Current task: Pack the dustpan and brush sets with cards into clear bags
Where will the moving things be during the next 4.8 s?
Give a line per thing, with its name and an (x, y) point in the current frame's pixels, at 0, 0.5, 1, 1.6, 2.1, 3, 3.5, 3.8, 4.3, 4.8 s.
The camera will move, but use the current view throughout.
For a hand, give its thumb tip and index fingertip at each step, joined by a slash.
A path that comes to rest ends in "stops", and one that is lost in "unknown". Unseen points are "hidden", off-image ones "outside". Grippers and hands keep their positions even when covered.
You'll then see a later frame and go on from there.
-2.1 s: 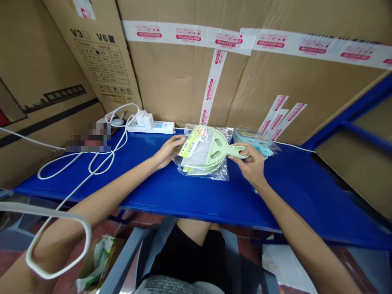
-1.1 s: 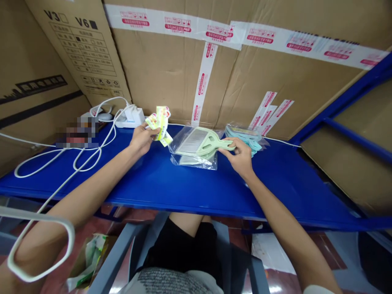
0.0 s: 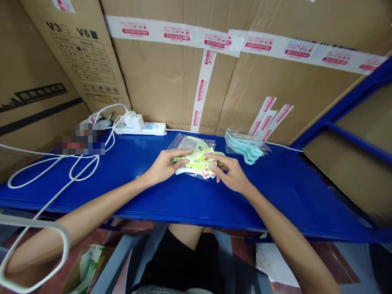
yellow-green label cards: (197, 165) (198, 165) (202, 162) (265, 190) (265, 191) (266, 191) (261, 191) (265, 194) (261, 190) (262, 190)
left hand: (191, 161)/(194, 151) (192, 161)/(196, 157) (192, 160)/(194, 156) (187, 151)/(189, 151) (186, 151)/(189, 155) (186, 151)/(188, 155) (184, 151)/(187, 155) stops
right hand: (209, 167)/(203, 155) (210, 163)/(206, 154) (218, 153)/(217, 154) (260, 175)/(258, 173) (254, 180)/(257, 166) (255, 172)/(255, 169) (252, 169)/(254, 169) (253, 174)/(253, 171) (253, 170)/(254, 168) (252, 170)/(253, 170)

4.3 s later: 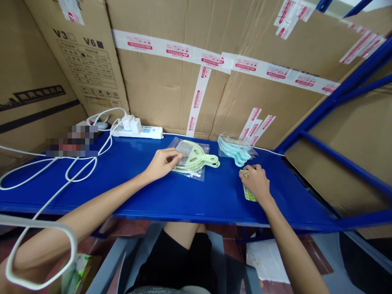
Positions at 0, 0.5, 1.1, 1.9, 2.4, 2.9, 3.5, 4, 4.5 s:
green dustpan: (192, 157) (192, 157) (192, 157) (192, 157) (192, 157) (192, 157) (193, 156) (189, 158) (186, 150)
green hand brush: (193, 154) (193, 154) (193, 154) (193, 154) (193, 154) (193, 154) (194, 155) (191, 155) (187, 146)
left hand: (183, 155)/(185, 159) (182, 154)/(183, 159) (182, 154)/(183, 160) (181, 154)/(182, 159) (181, 153)/(183, 158) (179, 152)/(181, 157) (175, 155)/(176, 151) (175, 157)/(174, 151) (175, 151)/(171, 147)
right hand: (242, 171)/(243, 170) (241, 171)/(242, 171) (242, 171)/(242, 170) (246, 187)/(254, 175) (245, 184)/(253, 172) (245, 173)/(250, 162) (204, 147)/(206, 153) (200, 147)/(202, 150) (200, 134)/(203, 134)

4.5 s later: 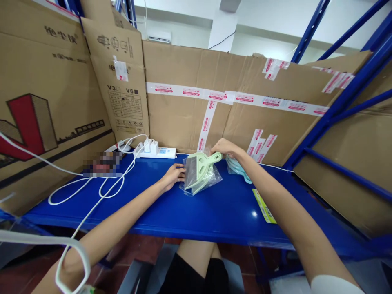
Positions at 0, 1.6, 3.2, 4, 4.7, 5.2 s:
green dustpan: (200, 169) (210, 169) (210, 169) (209, 184) (201, 172) (194, 173)
green dustpan: (201, 180) hidden hidden (208, 168) (219, 184) (219, 186)
green hand brush: (200, 165) (211, 167) (211, 167) (210, 181) (202, 168) (195, 169)
green hand brush: hidden hidden hidden (207, 167) (219, 181) (218, 183)
clear plastic bags: (202, 173) (218, 160) (148, 172) (157, 173) stops
left hand: (188, 170)/(184, 166) (192, 170)/(189, 169) (167, 170)/(162, 163) (194, 178)/(197, 174) (184, 169)/(185, 167) (177, 165)/(179, 163)
right hand: (210, 154)/(214, 154) (227, 135)/(230, 128) (204, 189)/(204, 171) (211, 189)/(204, 177) (221, 171)/(218, 175) (218, 172)/(217, 173)

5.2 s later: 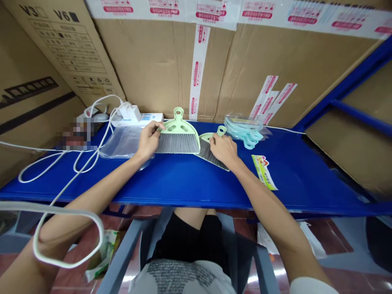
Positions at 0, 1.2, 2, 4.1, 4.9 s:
green dustpan: (178, 139) (187, 151) (164, 122) (191, 164) (221, 176)
green hand brush: (178, 135) (223, 137) (194, 150) (234, 133) (244, 129)
green hand brush: (213, 149) hidden (192, 158) (237, 136) (244, 129)
left hand: (161, 131)/(164, 129) (180, 134)/(180, 136) (152, 119)/(151, 118) (183, 142)/(185, 147) (185, 151)/(198, 147)
right hand: (214, 137)/(213, 139) (236, 116)/(216, 126) (187, 146)/(190, 145) (240, 109)/(230, 122) (249, 112)/(238, 124)

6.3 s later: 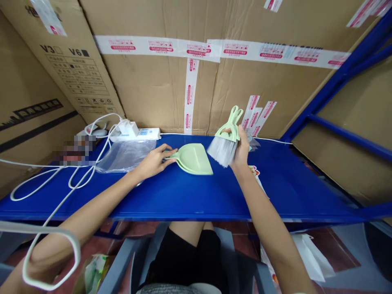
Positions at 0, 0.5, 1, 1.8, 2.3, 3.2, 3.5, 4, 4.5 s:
green dustpan: (195, 159) (188, 150) (183, 148) (175, 141) (175, 140) (175, 138) stops
green dustpan: (194, 163) (188, 153) (183, 151) (175, 143) (175, 142) (175, 140) stops
green hand brush: (225, 140) (204, 144) (198, 156) (194, 160) (198, 160) (203, 148) (204, 141) stops
green hand brush: (228, 140) (206, 147) (200, 160) (196, 162) (198, 163) (203, 151) (204, 143) stops
left hand: (177, 161)/(180, 154) (177, 164)/(173, 163) (180, 168)/(171, 167) (177, 160)/(171, 162) (176, 158)/(174, 159) (175, 154)/(173, 158) (176, 154)/(173, 158) (178, 155)/(175, 154) (177, 154)/(176, 152)
right hand: (240, 126)/(226, 135) (209, 156)/(210, 158) (210, 168)/(209, 165) (209, 168)/(202, 166) (200, 173)/(197, 163) (207, 159)/(206, 155) (204, 150)/(204, 148) (198, 149)/(199, 145) (203, 148)/(203, 145)

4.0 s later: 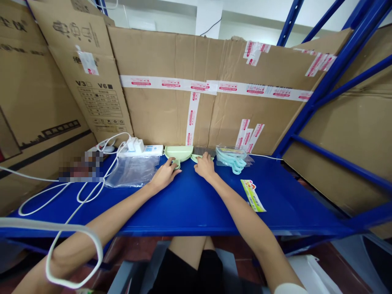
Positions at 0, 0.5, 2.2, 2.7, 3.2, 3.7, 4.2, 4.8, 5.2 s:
clear plastic bags: (132, 171) (132, 171) (141, 171) (142, 170) (143, 170) (144, 171) (141, 172) (136, 171) (136, 171)
blue dustpan and brush sets: (232, 159) (232, 159) (232, 159) (232, 159) (232, 159) (228, 158) (230, 158) (192, 166) (195, 168)
left hand: (180, 170)/(177, 168) (179, 168)/(178, 167) (144, 167)/(132, 165) (145, 161)/(138, 156) unknown
right hand: (198, 164)/(198, 161) (203, 163)/(202, 160) (158, 198)/(151, 188) (162, 191)/(158, 181) (221, 148)/(219, 143) (230, 164)/(231, 156) (238, 157)/(236, 153) (213, 168)/(209, 165) (215, 168)/(214, 163)

